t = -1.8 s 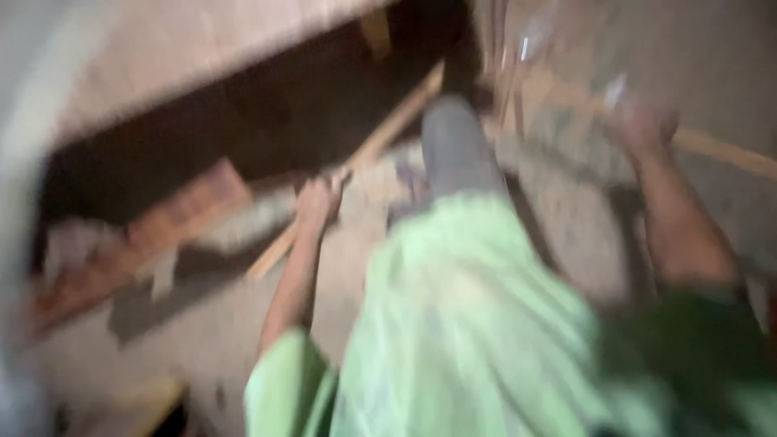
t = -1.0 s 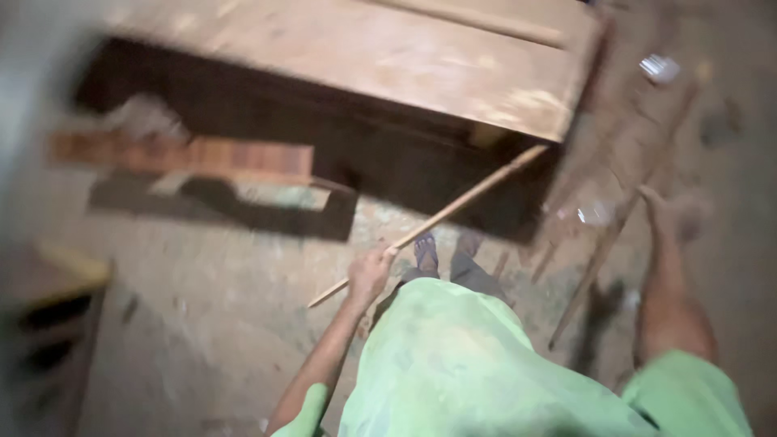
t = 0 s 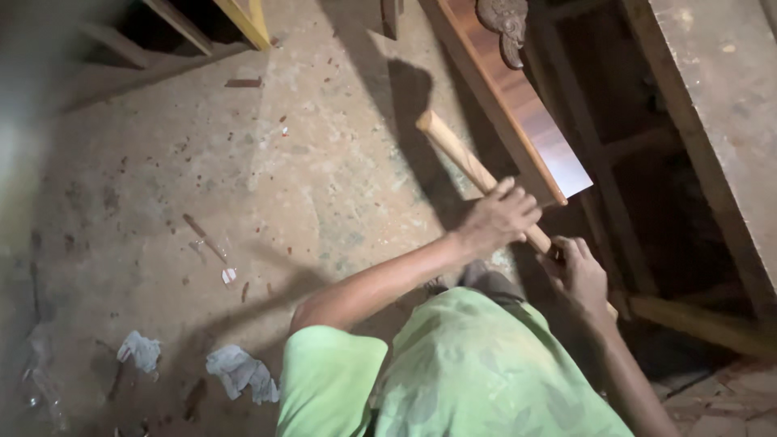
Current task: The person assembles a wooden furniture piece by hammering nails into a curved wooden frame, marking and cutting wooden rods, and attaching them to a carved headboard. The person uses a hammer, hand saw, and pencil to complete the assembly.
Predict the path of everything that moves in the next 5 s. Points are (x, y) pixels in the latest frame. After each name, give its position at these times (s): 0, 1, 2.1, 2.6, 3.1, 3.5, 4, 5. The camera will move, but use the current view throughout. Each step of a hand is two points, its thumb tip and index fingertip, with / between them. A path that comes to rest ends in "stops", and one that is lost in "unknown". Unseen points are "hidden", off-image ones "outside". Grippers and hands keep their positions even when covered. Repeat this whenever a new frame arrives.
thick rounded wooden rod: (520, 218) outside outside outside outside outside outside outside
left hand: (523, 236)/(528, 209) outside outside outside outside outside outside outside
right hand: (536, 258)/(551, 241) (479, 51)/(482, 46) outside outside outside outside outside outside

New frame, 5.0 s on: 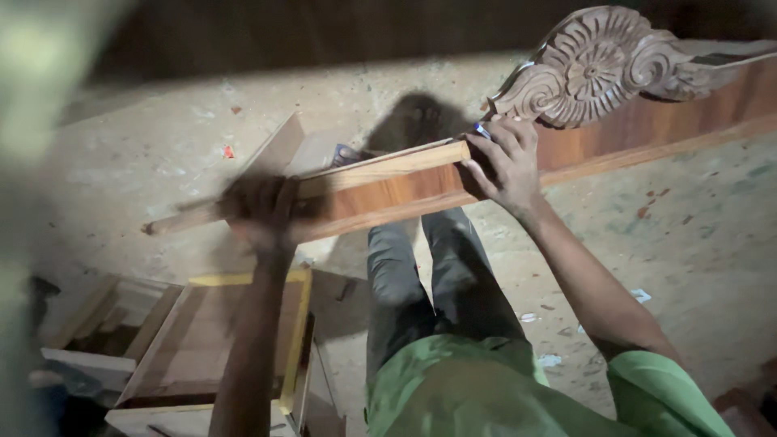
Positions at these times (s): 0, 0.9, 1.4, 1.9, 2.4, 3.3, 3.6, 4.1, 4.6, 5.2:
thick rounded wooden rod: (310, 186) (315, 188) (312, 187) (323, 183) (327, 187) (324, 195) (324, 191) (313, 183) stops
blue and white pen: (484, 132) (482, 134) (482, 132) (503, 135) (502, 138) (499, 136) (490, 139) (477, 126) (477, 132) (479, 133)
right hand: (465, 165)/(471, 137) (465, 165)/(473, 139) (463, 168)/(471, 136) (486, 163)/(496, 139) (485, 162)/(496, 144) (481, 168)/(494, 145) (472, 171)/(484, 147) (468, 162)/(469, 133) stops

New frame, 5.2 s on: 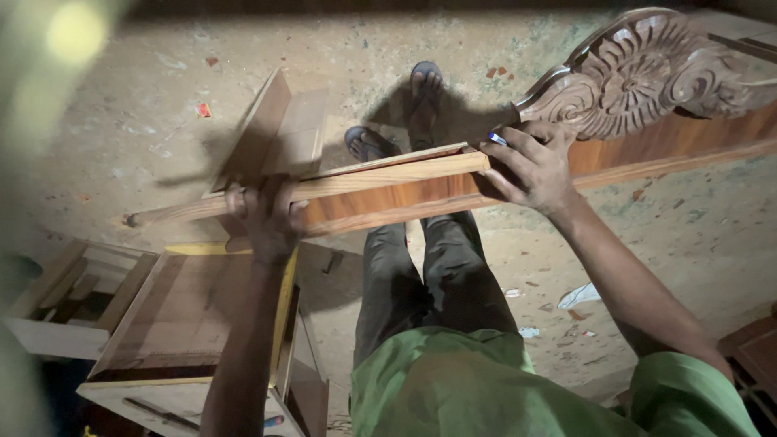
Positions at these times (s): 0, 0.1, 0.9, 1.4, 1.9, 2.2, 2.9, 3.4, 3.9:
thick rounded wooden rod: (308, 188) (308, 189) (327, 162) (323, 177) (304, 189) (312, 185) (307, 189) stops
blue and white pen: (499, 140) (499, 140) (512, 106) (516, 124) (524, 135) (550, 163) (525, 157) (524, 162) (498, 149)
left hand: (298, 196)/(291, 180) (300, 196)/(292, 180) (309, 184)/(298, 159) (305, 204)/(299, 178) stops
right hand: (488, 172)/(487, 145) (488, 171)/(487, 145) (506, 147)/(506, 127) (499, 164)/(503, 144) (500, 176)/(505, 142) (544, 177)/(536, 151) (530, 152)/(534, 132) (512, 163)/(504, 153) (488, 151)/(490, 149)

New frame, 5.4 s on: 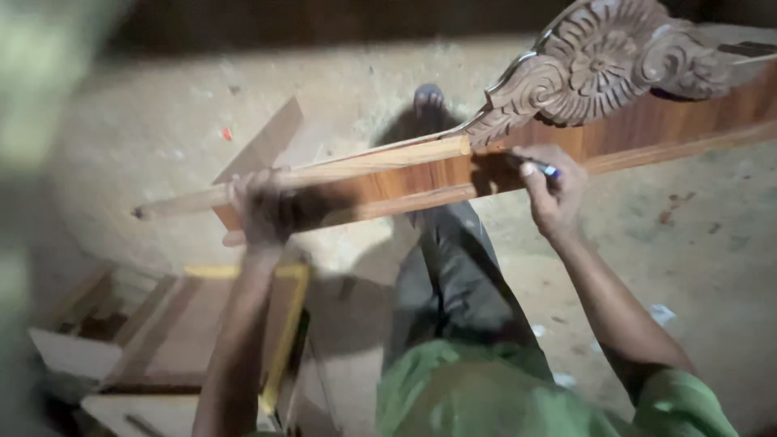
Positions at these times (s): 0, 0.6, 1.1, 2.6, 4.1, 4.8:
thick rounded wooden rod: (303, 176) (302, 162) (301, 160) (303, 162) (298, 163) (328, 155)
blue and white pen: (537, 165) (512, 183) (511, 180) (494, 163) hidden hidden
left hand: (290, 193)/(284, 170) (292, 187)/(282, 165) (293, 187)/(285, 168) (293, 187)/(286, 168) (291, 183)/(280, 160) (314, 195)/(305, 166)
right hand: (524, 163)/(518, 153) (506, 181)/(502, 171) (507, 180)/(504, 171) (492, 167)/(486, 156) unknown

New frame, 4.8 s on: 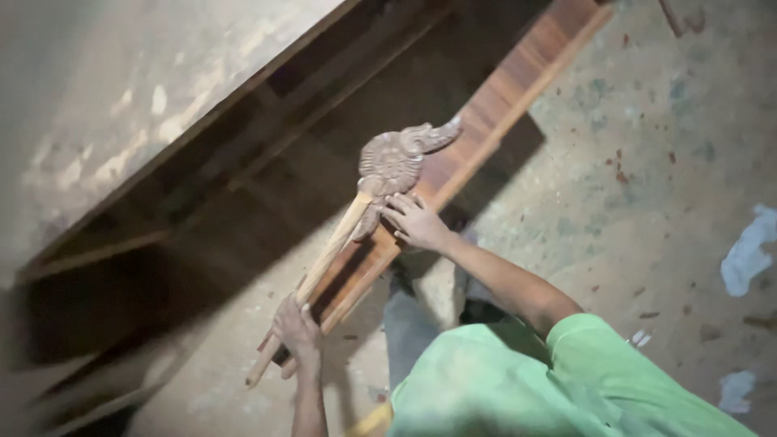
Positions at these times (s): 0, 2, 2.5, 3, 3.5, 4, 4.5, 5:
thick rounded wooden rod: (310, 285) outside outside outside outside outside outside outside
left hand: (308, 309)/(294, 296) outside outside outside outside outside outside outside
right hand: (401, 237)/(387, 211) outside outside outside outside outside outside outside

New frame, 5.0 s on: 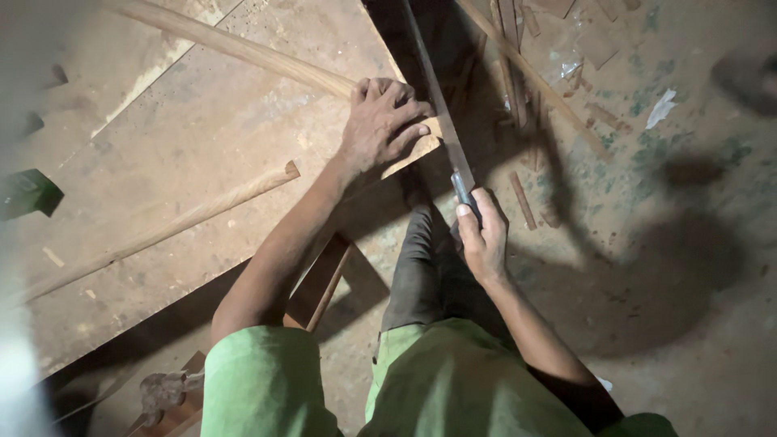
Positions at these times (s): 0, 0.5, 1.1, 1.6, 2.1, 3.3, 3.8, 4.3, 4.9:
thick rounded wooden rod: (270, 58) (273, 58) (268, 58) (265, 57) (273, 63) (272, 59) (275, 75) (295, 66) (296, 67)
hand saw with dark handle: (439, 103) (443, 112) (437, 94) (456, 147) (484, 219) (471, 177) (491, 230) (498, 237) (492, 223)
left hand: (427, 131)/(429, 107) (429, 130)/(429, 106) (427, 129)/(429, 106) (425, 127)/(410, 103) (424, 125)/(409, 104) (429, 128)/(411, 107) (430, 135)/(415, 108) (426, 129)/(421, 103) (430, 124)/(418, 98)
right hand: (464, 206)/(459, 203) (467, 214)/(459, 206) (466, 200)/(460, 197) (488, 253)/(483, 241) (518, 330)/(513, 317) (510, 288)/(511, 269) (534, 346)/(537, 316) (537, 363)/(530, 343) (519, 338)/(512, 326)

